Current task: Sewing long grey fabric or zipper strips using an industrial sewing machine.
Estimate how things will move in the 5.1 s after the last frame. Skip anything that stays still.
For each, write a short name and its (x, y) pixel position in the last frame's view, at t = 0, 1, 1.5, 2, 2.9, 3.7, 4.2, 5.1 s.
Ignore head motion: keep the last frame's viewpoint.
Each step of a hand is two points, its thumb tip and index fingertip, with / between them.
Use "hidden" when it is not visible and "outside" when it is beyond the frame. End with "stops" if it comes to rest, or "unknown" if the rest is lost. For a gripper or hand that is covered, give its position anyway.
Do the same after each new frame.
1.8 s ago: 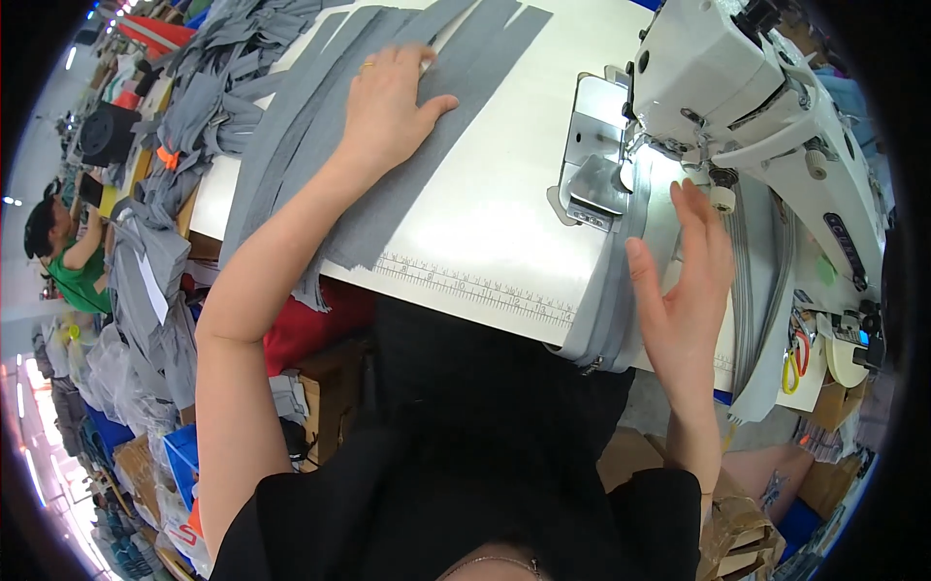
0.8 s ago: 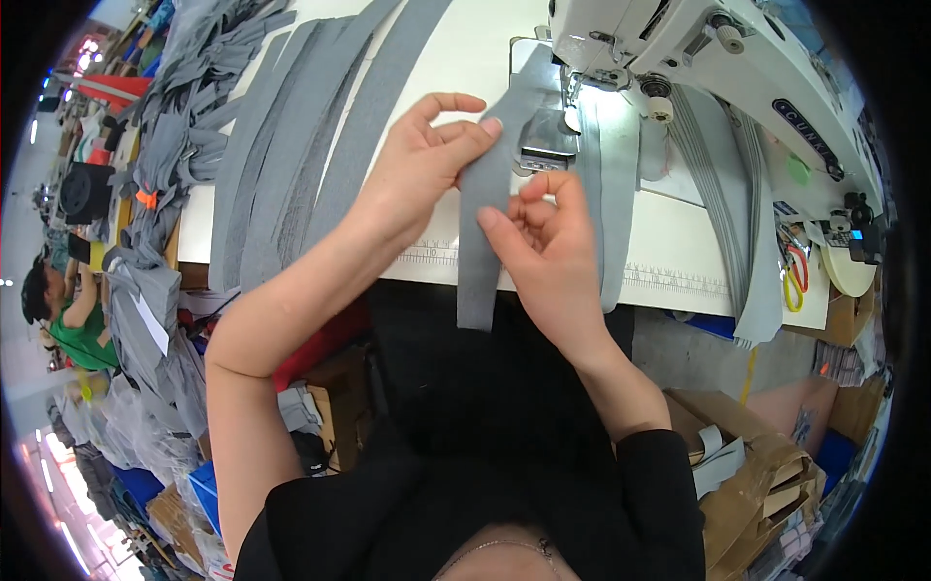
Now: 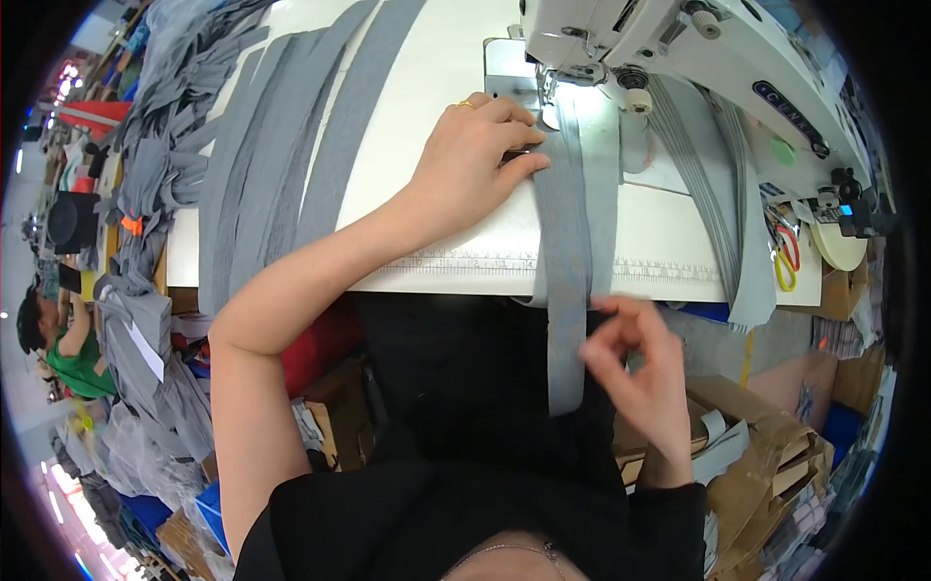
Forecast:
grey fabric strip: (563, 240) (551, 231) (557, 230) (556, 236) (550, 228) stops
grey zipper with light grey lining strip: (599, 211) (573, 269) (583, 265) (581, 255) (585, 222) (590, 227) (592, 235) (594, 236)
left hand: (538, 161)/(531, 145) (521, 168)/(532, 147) (530, 170)/(532, 129) (523, 169)/(532, 124) (528, 172)/(533, 120) (532, 143)/(523, 100) (531, 118)/(515, 117) (528, 105)/(514, 108)
right hand: (584, 345)/(595, 312) (550, 154)/(569, 145) (561, 145)/(570, 150) (565, 140)/(572, 152) (552, 170)/(559, 155) (551, 167)/(557, 156) (550, 165)/(556, 154) (547, 153)/(560, 158)

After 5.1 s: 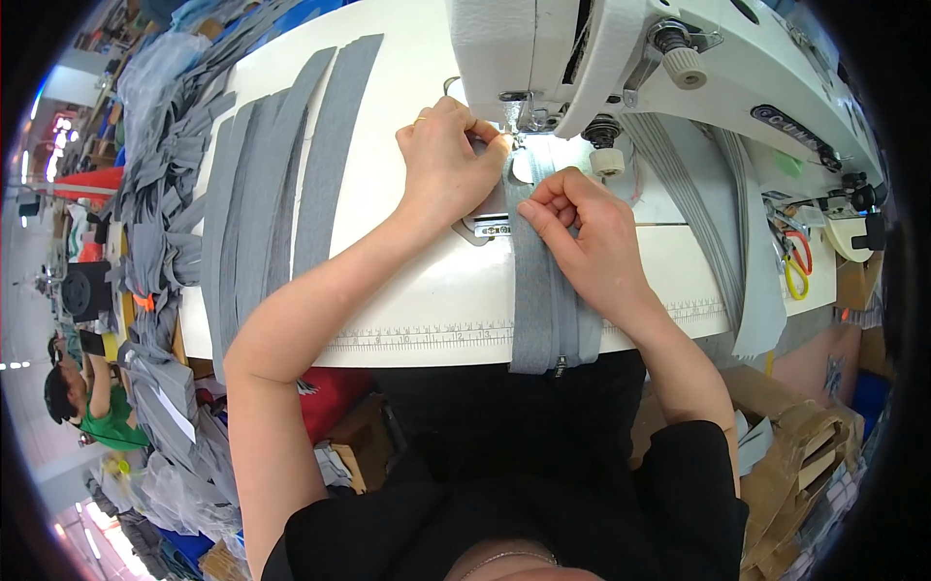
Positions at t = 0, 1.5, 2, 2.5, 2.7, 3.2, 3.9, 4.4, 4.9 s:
grey fabric strip: (532, 283) (481, 309) (510, 319) (518, 326) (516, 359) (518, 386) (523, 399) (524, 369) (506, 256)
grey zipper with light grey lining strip: (573, 308) (558, 276) (559, 292) (564, 309) (562, 345) (557, 376) (565, 401) (564, 355) (555, 300)
left hand: (504, 144)/(490, 149) (472, 281)/(485, 281) (480, 351)/(500, 354) (533, 399)/(537, 374) (531, 398)/(538, 387) (541, 442)/(536, 431) (550, 456)/(548, 430) (543, 449)/(549, 430) (488, 207)/(504, 193)
right hand: (525, 207)/(540, 207) (534, 379)/(558, 387) (518, 384)/(534, 396) (535, 403)/(538, 388) (548, 427)/(533, 423) (527, 466)/(538, 471) (548, 486)/(554, 483) (548, 486)/(541, 480) (541, 476)/(533, 471)

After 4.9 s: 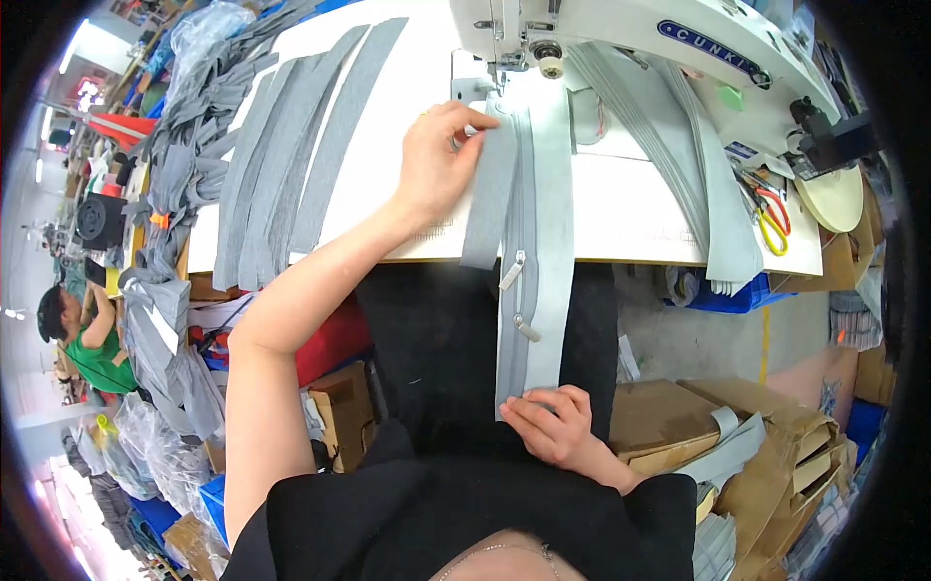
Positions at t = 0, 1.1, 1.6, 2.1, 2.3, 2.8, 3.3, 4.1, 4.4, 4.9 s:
grey fabric strip: (490, 182) (495, 197) (499, 156) (500, 173) (493, 193) (499, 188) (492, 194) (500, 177) (502, 156) (503, 154)
grey zipper with light grey lining strip: (535, 232) (535, 221) (534, 214) (534, 214) (536, 217) (537, 214) (536, 203) (533, 167) (533, 146) (535, 144)
left hand: (477, 141)/(491, 128) (490, 148)/(508, 131) (462, 204)/(505, 205) (464, 240)/(501, 256) (471, 188)/(494, 142) (491, 142)/(499, 129) (483, 143)/(507, 122) (486, 142)/(507, 123) stops
right hand: (517, 418)/(508, 409) (508, 399)/(498, 390) (508, 376)/(501, 366) (509, 376)/(501, 365) (508, 376)/(501, 366) (508, 378)/(500, 367) (506, 361)/(501, 348) (497, 282)/(500, 265) (497, 248)/(499, 236) (498, 232)/(499, 218)

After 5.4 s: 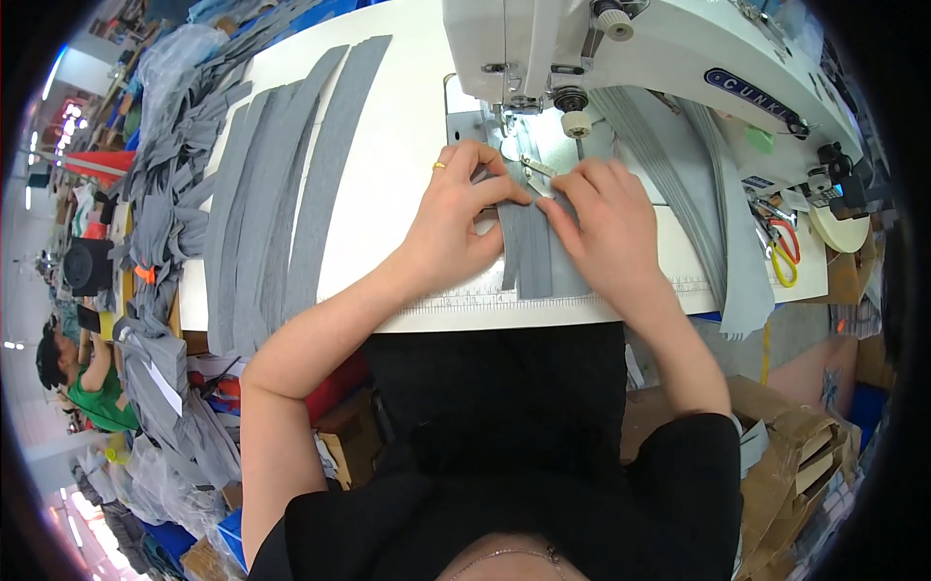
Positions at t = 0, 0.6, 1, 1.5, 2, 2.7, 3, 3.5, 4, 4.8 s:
grey fabric strip: (511, 218) (521, 222) (523, 215) (527, 159) (512, 205) (516, 204) (515, 191) (511, 176) (508, 157) (477, 122)
grey zipper with light grey lining strip: (544, 196) (558, 210) (553, 207) (556, 212) (551, 195) (550, 186) (549, 173) (546, 159) (537, 140) (538, 126)
left hand: (495, 218)/(521, 204) (498, 228)/(519, 210) (503, 217)/(523, 200) (506, 190)/(493, 182) (496, 178)/(497, 173) (499, 190)/(505, 177) (494, 187)/(505, 171) (497, 184)/(503, 177) (499, 183)/(506, 170) (471, 127)/(480, 118)
right hand: (555, 202)/(567, 188) (528, 125)/(559, 127) (549, 137)/(559, 116) (551, 294)/(548, 268) (559, 294)/(549, 278) (546, 299)/(547, 280) (546, 290)/(547, 268) (536, 264)/(552, 245) (534, 210)/(552, 199) (537, 184)/(551, 181)

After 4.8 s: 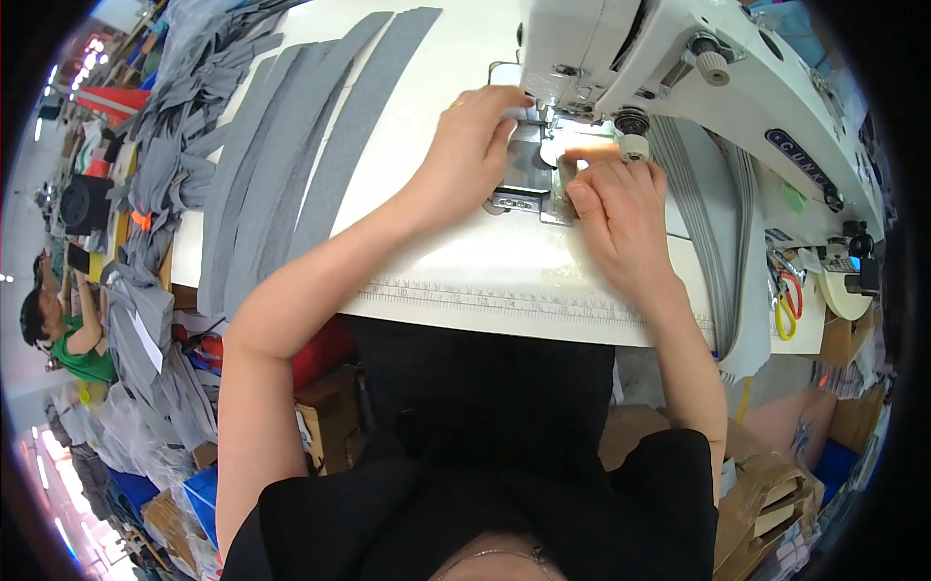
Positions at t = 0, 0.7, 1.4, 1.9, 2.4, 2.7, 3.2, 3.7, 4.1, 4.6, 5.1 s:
grey fabric strip: (516, 113) outside hidden hidden hidden hidden hidden hidden hidden hidden hidden
grey zipper with light grey lining strip: (579, 131) (521, 2) hidden hidden hidden hidden hidden hidden hidden hidden hidden
light grey lining strip: hidden (740, 185) (745, 238) (748, 254) (669, 264) (596, 293) (586, 269) (587, 267) (592, 278) (425, 336) (496, 396)
dark grey zipper: hidden hidden hidden hidden hidden hidden hidden (195, 126) (167, 90) (375, 151) (437, 268)
left hand: (509, 117)/(519, 110) (489, 36)/(497, 8) (439, 125)/(457, 101) (647, 269)/(667, 261) (709, 207)/(690, 209) (634, 241)/(639, 216) (394, 85)/(396, 84) (200, 134)/(198, 125) (125, 81)/(129, 85) (297, 113)/(358, 65) (482, 309)/(540, 264)
right hand: (568, 190)/(581, 188) (747, 240)/(749, 219) (756, 255)/(760, 255) (788, 263)/(789, 269) (652, 366)/(659, 362) (636, 327)/(641, 311) (604, 209)/(612, 206) (607, 202)/(615, 204) (612, 203)/(621, 207) (490, 291)/(412, 273) (491, 363)/(495, 354)

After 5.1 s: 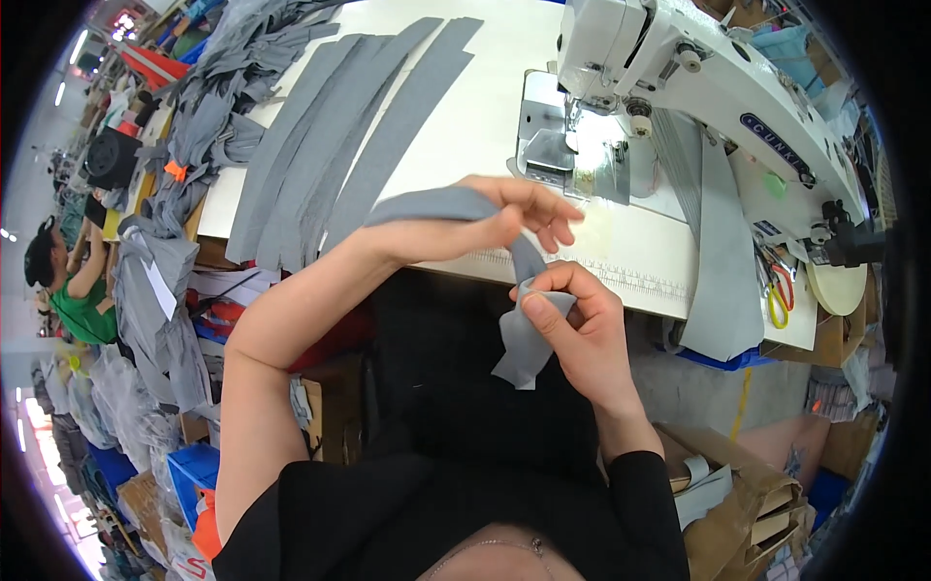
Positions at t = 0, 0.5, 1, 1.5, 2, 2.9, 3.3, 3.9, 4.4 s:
light grey lining strip: (527, 337) (540, 364) (626, 249) (624, 281) (610, 279) (613, 272) (603, 268) stops
dark grey zipper: (487, 211) (519, 231) (599, 282) (600, 252) (592, 262) (592, 255) (569, 256) stops
left hand: (532, 228)/(569, 218) (525, 158)/(557, 176) (581, 266)/(586, 263) (584, 244)/(571, 240) (601, 243)/(599, 228) (603, 225)/(596, 227) (557, 207)/(548, 167) (546, 187)/(541, 155) (555, 195)/(551, 161)
right hand: (524, 302)/(526, 300) (552, 323)/(562, 320) (655, 265)/(662, 253) (641, 235)/(642, 224) (627, 232)/(634, 222) (635, 214)/(644, 213) (590, 186)/(600, 194) (584, 138)/(596, 141) (584, 136)/(596, 142)

